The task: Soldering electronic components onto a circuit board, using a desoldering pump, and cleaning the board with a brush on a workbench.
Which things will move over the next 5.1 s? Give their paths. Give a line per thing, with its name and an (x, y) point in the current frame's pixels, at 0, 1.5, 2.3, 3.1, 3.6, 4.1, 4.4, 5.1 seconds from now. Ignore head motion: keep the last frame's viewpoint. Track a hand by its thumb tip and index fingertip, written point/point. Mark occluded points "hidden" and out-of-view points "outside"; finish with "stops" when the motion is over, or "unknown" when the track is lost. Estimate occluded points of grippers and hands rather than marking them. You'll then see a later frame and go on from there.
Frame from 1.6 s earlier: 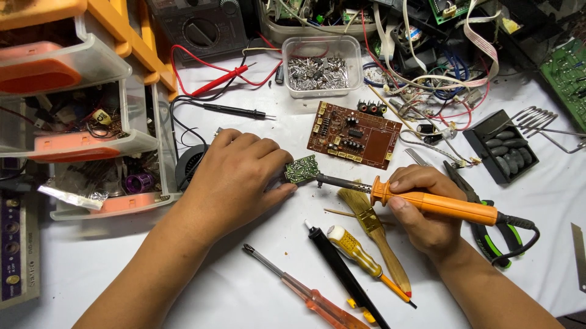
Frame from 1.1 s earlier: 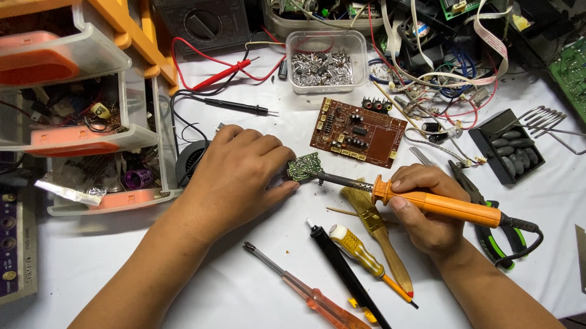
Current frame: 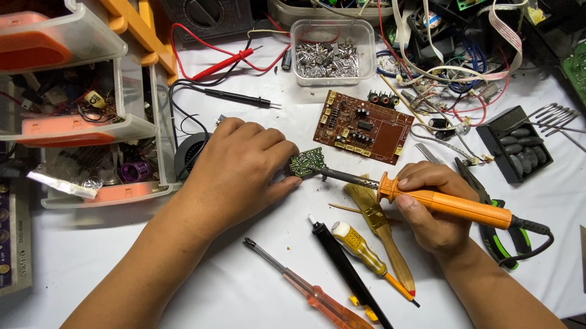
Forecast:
orange soldering iron: (435, 200) (435, 200) (435, 201) (442, 201) (447, 201) stops
thin solder wire: hidden hidden hidden hidden hidden (294, 144) (284, 156) (292, 157)
left hand: (295, 182)/(282, 159) (296, 181)/(283, 160) (296, 181)/(281, 160) (295, 183)/(284, 156) (274, 175)/(258, 174) (279, 150)/(277, 146) (279, 159)/(274, 156) (279, 161)/(280, 154)
right hand: (403, 196)/(404, 186) (404, 196)/(406, 186) (405, 197)/(406, 189) (413, 196)/(415, 185) (417, 194)/(419, 184) stops

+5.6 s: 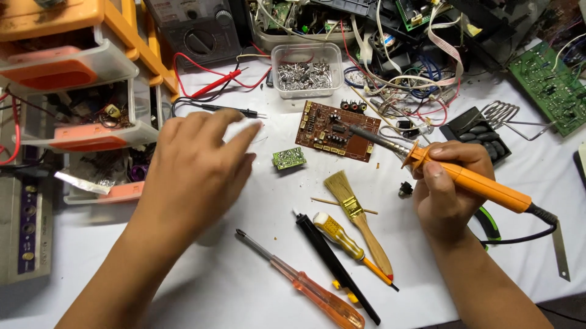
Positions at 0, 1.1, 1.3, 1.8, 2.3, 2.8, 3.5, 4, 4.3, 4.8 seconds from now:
orange soldering iron: (455, 175) (451, 181) (449, 180) (448, 180) (438, 181) (403, 179) (401, 191) (399, 192) (394, 191) (394, 193)
black and yellow desoldering pump: (337, 267) (154, 31) outside outside (220, 12) (239, 99) (241, 104) (238, 102) (242, 103) (244, 102)
left hand: (248, 156)/(255, 123) (211, 78)/(197, 46) outside outside (225, 16)/(245, 5) (256, 106)/(258, 101) stops
right hand: (432, 165)/(438, 158) (425, 171)/(430, 162) (425, 170)/(429, 164) (422, 169)/(424, 163) (411, 171)/(413, 165) (375, 174)/(379, 167) (373, 184)/(374, 179) stops

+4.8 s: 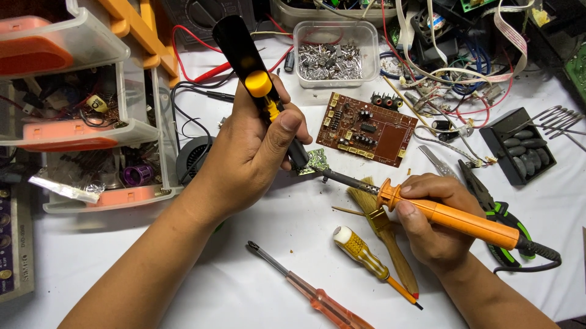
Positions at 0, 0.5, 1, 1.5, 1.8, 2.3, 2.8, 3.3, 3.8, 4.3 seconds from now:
orange soldering iron: (438, 213) (436, 213) (437, 213) (436, 213) (437, 212) (484, 210) (492, 214) (489, 217) (489, 207) (477, 209)
black and yellow desoldering pump: (264, 95) (265, 96) (263, 95) (270, 102) (266, 101) (189, 36) outside outside (359, 263) (323, 275)
left hand: (294, 115)/(287, 103) (292, 115)/(286, 105) (291, 115)/(287, 103) (300, 124)/(293, 110) (300, 124)/(296, 115) (241, 58)/(233, 21) outside outside (391, 303)/(398, 288) outside/(347, 310)
right hand: (407, 200)/(409, 194) (405, 201)/(406, 195) (405, 202)/(406, 194) (405, 201)/(407, 195) (404, 202)/(406, 194) (448, 196)/(453, 189) (456, 196)/(458, 188) (453, 199)/(458, 192) (458, 192)/(459, 183) (444, 195)/(448, 186)

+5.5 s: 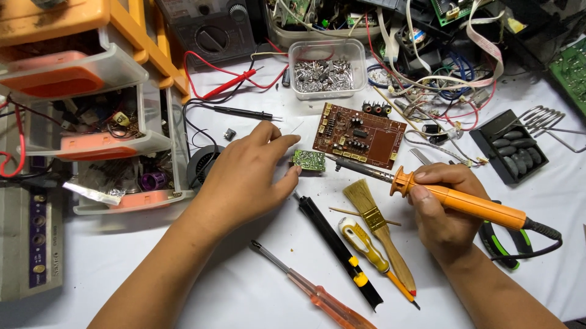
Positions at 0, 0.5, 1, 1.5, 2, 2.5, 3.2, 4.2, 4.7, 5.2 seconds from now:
orange soldering iron: (449, 197) (443, 202) (436, 202) (440, 204) (443, 204) (432, 200) (430, 203) stops
thin solder wire: (293, 131) (294, 133) (295, 136) (296, 138) (291, 158) (301, 162) (302, 165) stops
left hand: (297, 170)/(295, 141) (302, 181)/(292, 158) (304, 183)/(290, 159) (283, 145)/(281, 144) (286, 160)/(280, 157) (293, 166)/(286, 173) (294, 169)/(291, 174) (296, 170)/(295, 175) (295, 169)/(294, 174) (287, 181)/(285, 177)
right hand: (420, 187)/(424, 181) (413, 194)/(416, 187) (406, 194)/(410, 188) (410, 194)/(414, 188) (414, 193)/(416, 187) (403, 189)/(407, 185) (401, 192)/(404, 187) (402, 196)/(407, 188) (400, 196)/(404, 188) (397, 194)/(400, 187)

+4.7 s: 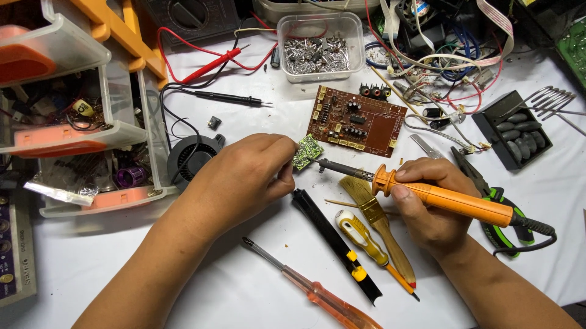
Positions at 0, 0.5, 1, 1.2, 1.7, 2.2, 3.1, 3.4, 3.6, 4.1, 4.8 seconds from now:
left hand: (289, 161)/(287, 166) (281, 174)/(278, 169) stops

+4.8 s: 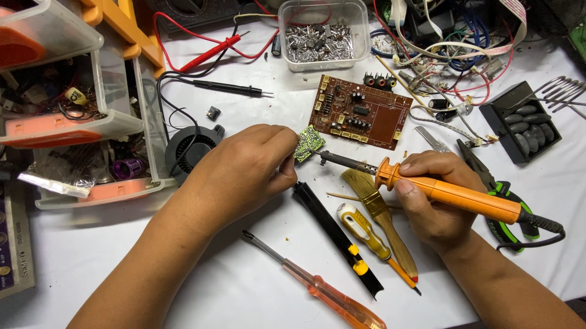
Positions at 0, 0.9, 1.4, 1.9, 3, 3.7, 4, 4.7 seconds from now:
orange soldering iron: (440, 191) (456, 189) outside outside outside outside stops
small green circuit board: (309, 143) (309, 143) (309, 143) (309, 143) (305, 148) (324, 162) (330, 172) (334, 180)
thin solder wire: (300, 149) (287, 139) hidden hidden hidden hidden hidden hidden
left hand: (283, 165)/(279, 161) (278, 144)/(271, 145) (262, 140)/(274, 118) (262, 143)/(277, 130) (301, 173)/(285, 139) (312, 174)/(309, 151) (318, 182)/(315, 159) (326, 189)/(318, 165)
right hand: (405, 179)/(407, 171) (419, 176)/(422, 170) (579, 154)/outside outside outside (419, 197)/(441, 144) (347, 198)/(353, 143) (347, 196)/(355, 159)

